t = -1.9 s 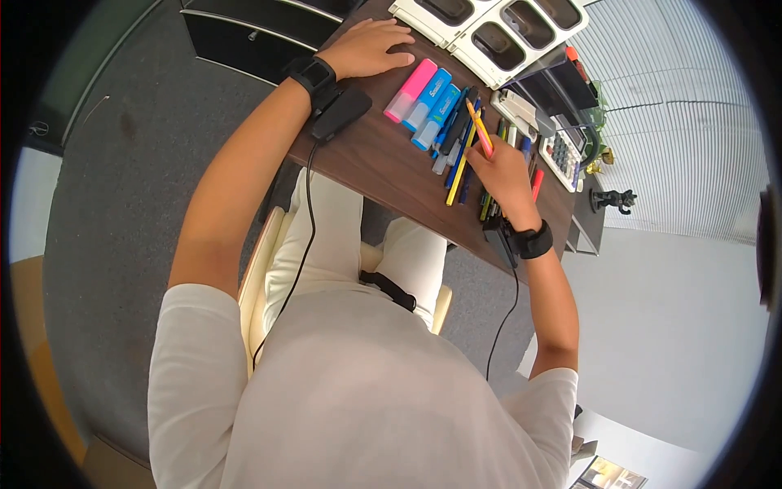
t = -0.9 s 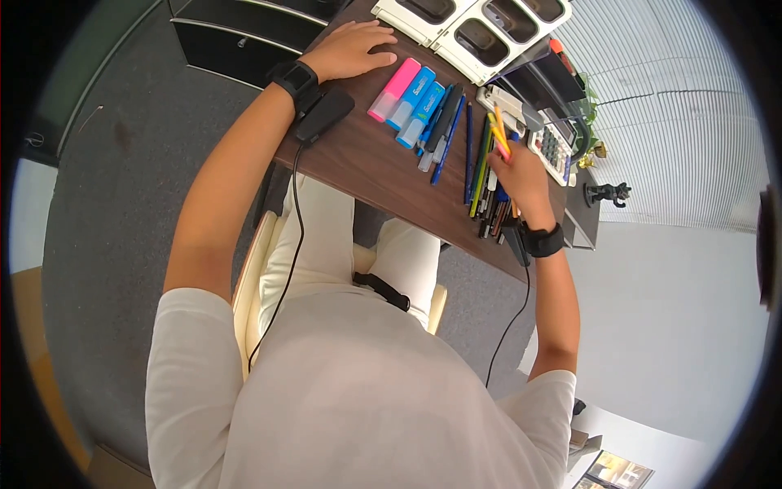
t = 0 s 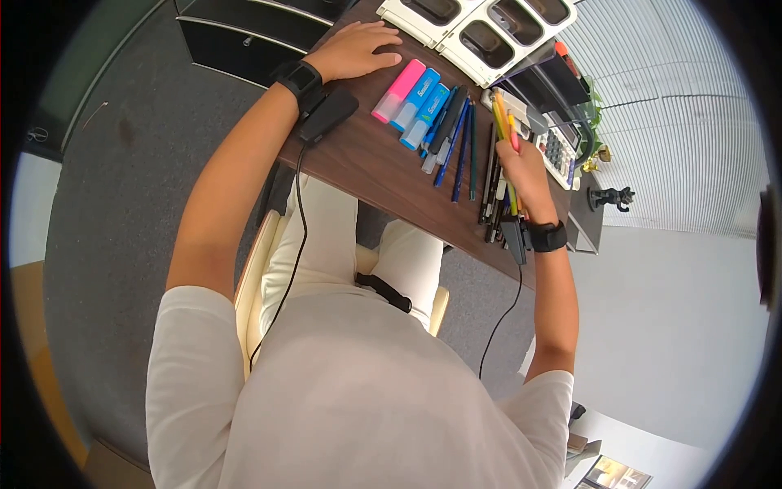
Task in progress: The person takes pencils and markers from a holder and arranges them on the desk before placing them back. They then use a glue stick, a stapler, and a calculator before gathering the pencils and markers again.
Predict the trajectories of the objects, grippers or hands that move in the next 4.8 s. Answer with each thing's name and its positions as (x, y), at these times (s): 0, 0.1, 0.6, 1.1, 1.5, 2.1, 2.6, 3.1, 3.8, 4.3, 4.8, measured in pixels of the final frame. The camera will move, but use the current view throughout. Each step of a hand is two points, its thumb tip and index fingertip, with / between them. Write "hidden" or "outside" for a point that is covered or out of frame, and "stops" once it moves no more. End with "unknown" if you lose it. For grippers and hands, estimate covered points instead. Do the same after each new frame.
bunch of colored pencils: (510, 149) (494, 153) (486, 146) (476, 146) (478, 150) (477, 129) (629, 212) (586, 222) (581, 119) outside outside
right hand: (493, 147)/(500, 161) (482, 153)/(490, 159) (467, 137)/(480, 147) (457, 137)/(481, 133) (464, 143)/(482, 132) (468, 125)/(483, 129) (650, 193)/(642, 202) (603, 207)/(601, 208) (573, 103)/(568, 113) outside outside

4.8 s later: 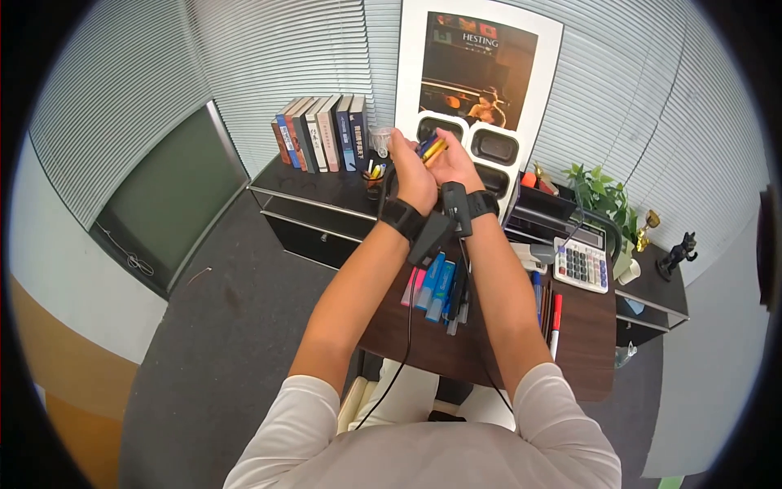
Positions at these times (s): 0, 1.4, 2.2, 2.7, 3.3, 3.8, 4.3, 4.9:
bunch of red, blue and white markers: (545, 308) (545, 308) (535, 306) (543, 299) (577, 316) (497, 167) (513, 153) (515, 160)
left hand: (387, 130)/(404, 131) (422, 251)/(427, 245) (436, 265)/(437, 251) (432, 266)/(437, 253) (434, 272)/(440, 256) (430, 270)/(435, 253) (431, 272)/(438, 255) (432, 272)/(440, 258)
right hand: (435, 127)/(416, 135) (555, 309)/(568, 310) (530, 295)/(541, 298) (532, 292)/(544, 291) (570, 309)/(567, 315) (492, 149)/(479, 149) (528, 132)/(492, 137) (518, 131)/(506, 153)

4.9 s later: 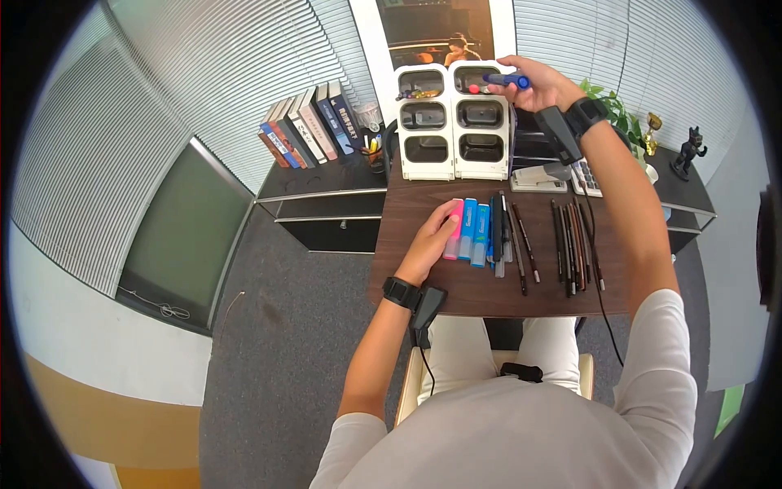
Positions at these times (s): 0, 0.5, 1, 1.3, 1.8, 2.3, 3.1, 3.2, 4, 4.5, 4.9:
bunch of red, blue and white markers: (501, 83) (479, 85) stops
black marker: (496, 227) (496, 227) (497, 223) (502, 221) (470, 55) (499, 47) (466, 69) (466, 80) hidden hidden hidden
right hand: (495, 57)/(490, 81) (499, 75)/(497, 74) (507, 265)/(498, 244) (504, 258)/(498, 247) (486, 61)/(485, 48) (502, 45)/(511, 39) (476, 68)/(472, 53) (476, 83)/(469, 67) (452, 82)/(446, 72) (454, 83)/(453, 78) (459, 56)/(462, 52)

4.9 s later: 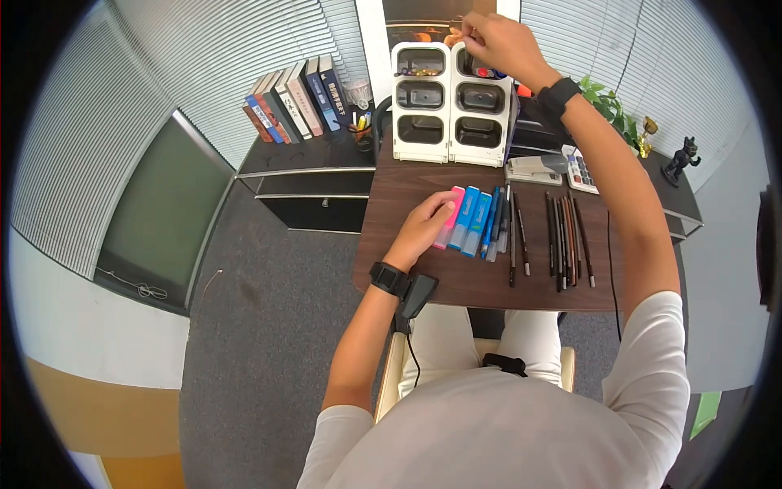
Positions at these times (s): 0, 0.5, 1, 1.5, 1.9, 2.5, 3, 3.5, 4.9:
bunch of pink and blue highlighters: (463, 219) (463, 219) (463, 219) (459, 212) (430, 180) (420, 105) (423, 98) (412, 97) (436, 101)
left hand: (452, 203)/(460, 196) (453, 205)/(459, 197) (460, 210)/(461, 198) (459, 237)/(459, 195) (417, 196)/(423, 163) (401, 120)/(401, 95) (418, 109)/(395, 96) (397, 77)/(392, 83) (400, 74)/(386, 75)
right hand: (468, 37)/(471, 33) (511, 109)/(505, 95) (590, 232)/(593, 217) (612, 156)/(599, 151) (606, 169)/(595, 166) (570, 199)/(559, 200) (573, 198)/(562, 198) (572, 199)/(561, 200) (577, 194)/(568, 195)

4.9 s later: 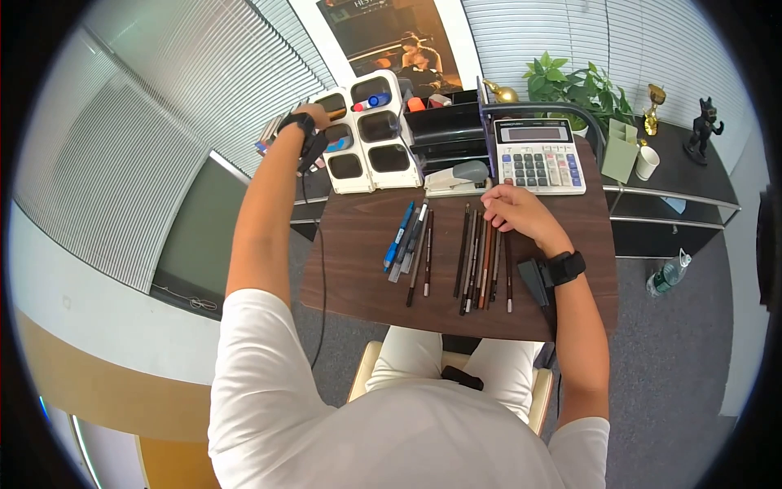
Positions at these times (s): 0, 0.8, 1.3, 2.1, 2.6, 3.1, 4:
bunch of colored pencils: (330, 114) (336, 188) (335, 189) (343, 176) stops
bunch of blue and gray pens: (406, 238) (406, 238) (406, 238) (406, 238) (414, 230) (399, 230) (389, 235)
gray pencil with black end: (417, 259) (417, 259) (417, 259) (417, 259) (417, 259) (401, 236) (396, 244)
dark brown pencil with white end: (429, 253) (429, 253) (429, 253) (429, 253) (429, 253) (407, 232) (402, 236)
left hand: (321, 123)/(314, 125) (317, 208)/(314, 201) (330, 213)/(323, 207) (323, 170)/(321, 183) (423, 257)/(400, 228) (402, 247)/(389, 225) (398, 242)/(386, 242)
right hand: (487, 202)/(482, 205) (483, 206)/(478, 209) (475, 212)/(473, 214) (478, 208)/(477, 211) (502, 206)/(510, 214) stops

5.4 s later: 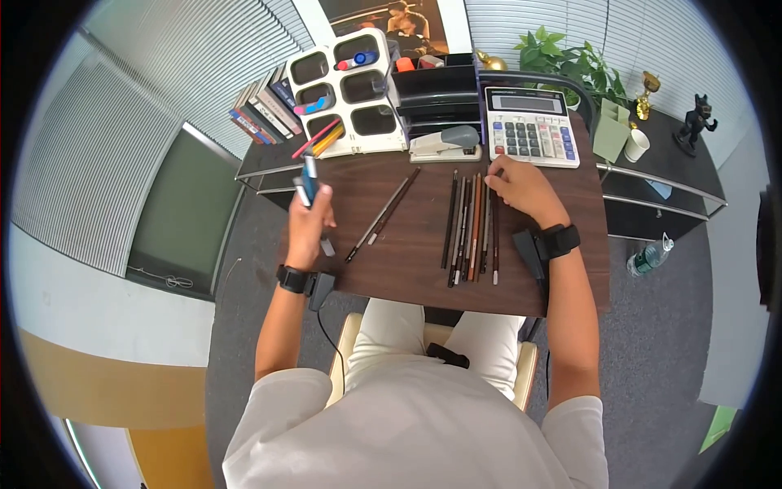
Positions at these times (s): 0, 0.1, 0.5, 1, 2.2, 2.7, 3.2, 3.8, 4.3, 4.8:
bunch of blue and gray pens: (312, 202) (287, 190) (323, 206) (340, 165) (383, 168) (387, 177) (391, 186) (397, 214) (322, 112) hidden
left hand: (326, 186)/(325, 192) (301, 174)/(306, 181) (333, 196)/(337, 202) (355, 175)/(365, 156) (396, 184)/(420, 169) (400, 193)/(430, 186) (405, 201)/(428, 210) (423, 223)/(424, 232) (319, 126)/(315, 114) (354, 114)/(347, 83)
right hand: (489, 179)/(494, 178) (489, 178)/(494, 177) (489, 179)/(494, 178) (489, 179)/(494, 177) (412, 153)/(425, 124) (447, 127)/(433, 141) (408, 171)/(417, 148) (406, 174)/(409, 169) (427, 151)/(427, 153) (438, 152)/(436, 155)

